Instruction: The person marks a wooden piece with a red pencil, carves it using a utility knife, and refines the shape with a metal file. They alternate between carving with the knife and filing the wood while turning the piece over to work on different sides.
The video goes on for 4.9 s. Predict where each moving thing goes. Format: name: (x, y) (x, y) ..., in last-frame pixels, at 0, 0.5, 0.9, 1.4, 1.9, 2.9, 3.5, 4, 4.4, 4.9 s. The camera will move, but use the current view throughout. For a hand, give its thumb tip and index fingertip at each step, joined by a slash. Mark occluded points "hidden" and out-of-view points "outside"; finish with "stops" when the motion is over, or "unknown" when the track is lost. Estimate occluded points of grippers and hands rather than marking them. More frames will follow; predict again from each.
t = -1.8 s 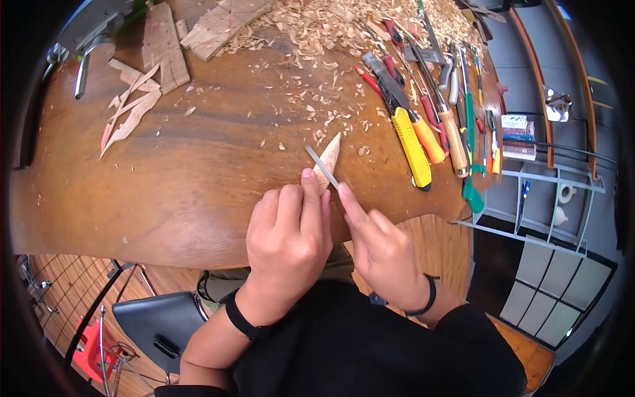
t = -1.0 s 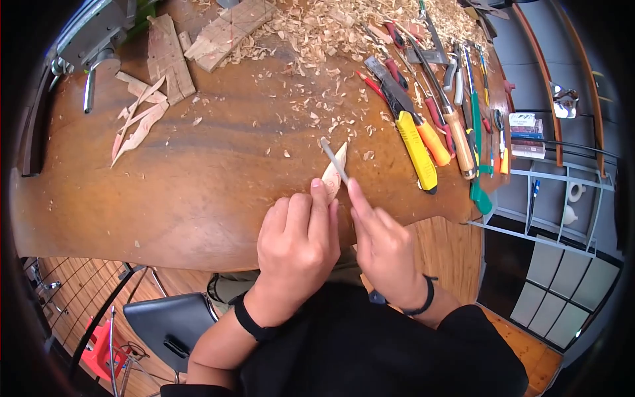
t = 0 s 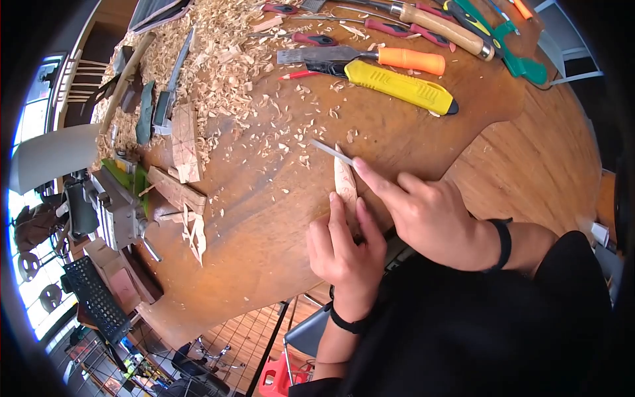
pointed carved wooden piece: (345, 186) (345, 189) (343, 188) (341, 187) (340, 187) (326, 197) (328, 205) stops
small metal file with red handle: (352, 163) (348, 168) (344, 165) (349, 177) (359, 192) (347, 194) (360, 210) (365, 210) (343, 179) (347, 210)
left hand: (356, 204)/(334, 194) (357, 203)/(335, 194) (356, 202)/(333, 193) (353, 201)/(333, 194) (353, 201)/(332, 193) (339, 214)/(318, 205) (339, 212)/(317, 201) (337, 213)/(319, 202) (340, 211)/(319, 203) (341, 213)/(325, 210)
right hand: (390, 204)/(360, 163) (384, 210)/(357, 170) (382, 207)/(354, 168) (390, 214)/(359, 177) (401, 222)/(369, 188) (366, 202)/(372, 194) (378, 218)/(402, 222) (380, 219)/(401, 221) (358, 189)/(382, 197) (363, 220)/(386, 224)

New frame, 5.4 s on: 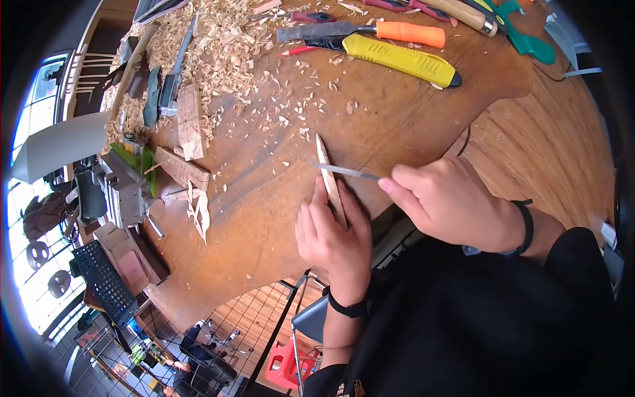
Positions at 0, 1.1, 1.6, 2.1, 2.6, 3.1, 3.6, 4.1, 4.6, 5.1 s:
small metal file with red handle: (372, 178) (338, 147) (360, 176) (380, 185) (354, 176) (381, 187) (380, 179) (369, 185) (366, 197) (355, 185)
right hand: (386, 185)/(410, 192) (350, 162)/(374, 169) (375, 191)/(397, 196) (391, 196)/(415, 203) (365, 190)/(392, 196) (396, 198)/(419, 204) (400, 194)/(406, 191) (406, 214)/(379, 188) (408, 226)/(376, 200) (400, 220)/(365, 191)

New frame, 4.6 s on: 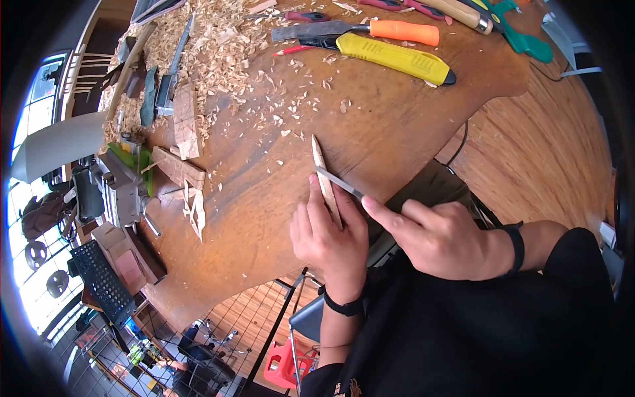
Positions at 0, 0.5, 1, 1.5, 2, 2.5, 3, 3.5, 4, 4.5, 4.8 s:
small metal file with red handle: (360, 196) (349, 183) (338, 175) (329, 177) (322, 185) (346, 195) (358, 204) (346, 198) (335, 192) (334, 174) (369, 198)
right hand: (403, 225)/(370, 198) (394, 218)/(358, 189) (384, 211)/(347, 183) (374, 210)/(340, 182) (371, 212)/(335, 189) (392, 220)/(353, 196) (402, 226)/(366, 206) (390, 220)/(353, 199) (383, 214)/(345, 195) (382, 199)/(346, 178) (410, 222)/(378, 199)

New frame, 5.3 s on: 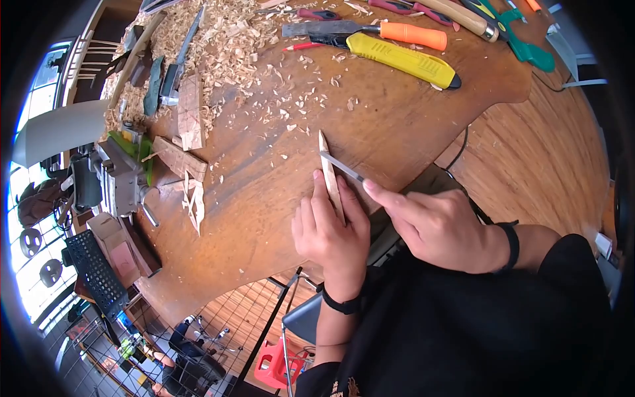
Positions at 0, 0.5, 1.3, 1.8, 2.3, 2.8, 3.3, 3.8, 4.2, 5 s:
small metal file with red handle: (362, 180) (351, 170) (363, 186) (364, 190) (361, 189) (344, 173) (336, 163) (335, 162) (327, 120) (332, 105)
left hand: (340, 180)/(319, 172) (339, 181)/(318, 173) (339, 180)/(319, 172) (339, 180)/(319, 172) (341, 181)/(319, 172) (337, 183)/(320, 173) (336, 181)/(319, 173) (336, 185)/(310, 174) (335, 185)/(307, 179) (347, 198)/(319, 187)
right hand: (399, 209)/(371, 182) (388, 205)/(359, 173) (401, 214)/(371, 188) (398, 220)/(371, 190) (397, 221)/(369, 192) (382, 208)/(356, 178) (372, 198)/(350, 169) (366, 189)/(335, 161) (327, 153)/(327, 141) (315, 146)/(351, 144)

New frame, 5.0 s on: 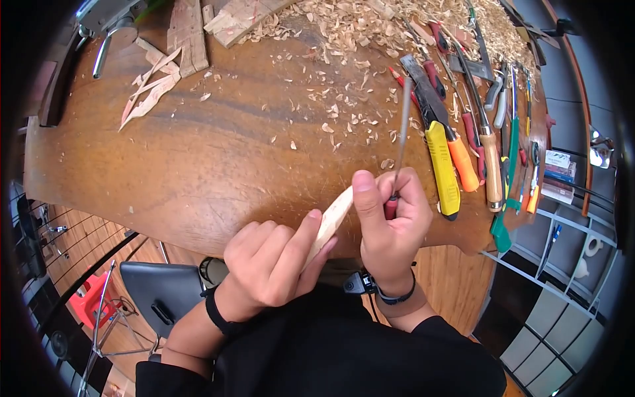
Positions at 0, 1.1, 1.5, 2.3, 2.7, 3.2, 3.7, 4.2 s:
pointed carved wooden piece: (330, 220) (311, 213) (313, 205) (311, 210) (333, 218) (333, 220) (327, 205) (332, 213)
small metal file with red handle: (399, 164) (350, 167) (355, 157) (361, 179) (451, 200) (455, 213) (387, 233) (376, 235)
left hand: (320, 236)/(312, 209) (287, 227)/(294, 234) (307, 218)/(305, 213) (316, 219)/(306, 201) (328, 230)/(328, 214) (329, 235)/(331, 221) (322, 223)/(319, 206) (321, 228)/(323, 207)
right hand: (351, 176)/(374, 202) (347, 190)/(347, 199) (348, 183)/(350, 193) (355, 185)/(351, 194) (445, 185)/(420, 225) (419, 179)/(403, 232) (394, 237)/(370, 257) (377, 250)/(374, 225)

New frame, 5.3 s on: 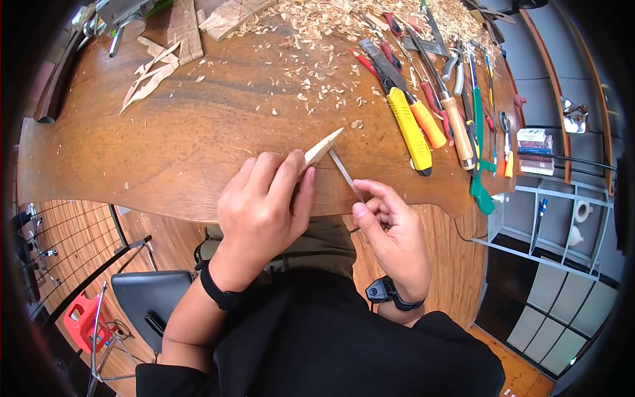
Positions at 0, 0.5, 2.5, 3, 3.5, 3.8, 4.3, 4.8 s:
pointed carved wooden piece: (310, 159) (306, 152) (308, 158) (309, 157) (309, 157) (311, 150) (278, 136) (289, 140)
small metal file with red handle: (356, 193) (354, 195) (351, 199) (352, 199) (352, 200) (351, 195) (381, 129) (371, 122)
left hand: (304, 170)/(300, 156) (304, 171)/(299, 149) (298, 173)/(292, 156) (301, 174)/(292, 158) (300, 173)/(292, 158) (302, 168)/(295, 155) (273, 158)/(269, 147) (269, 164)/(269, 160)

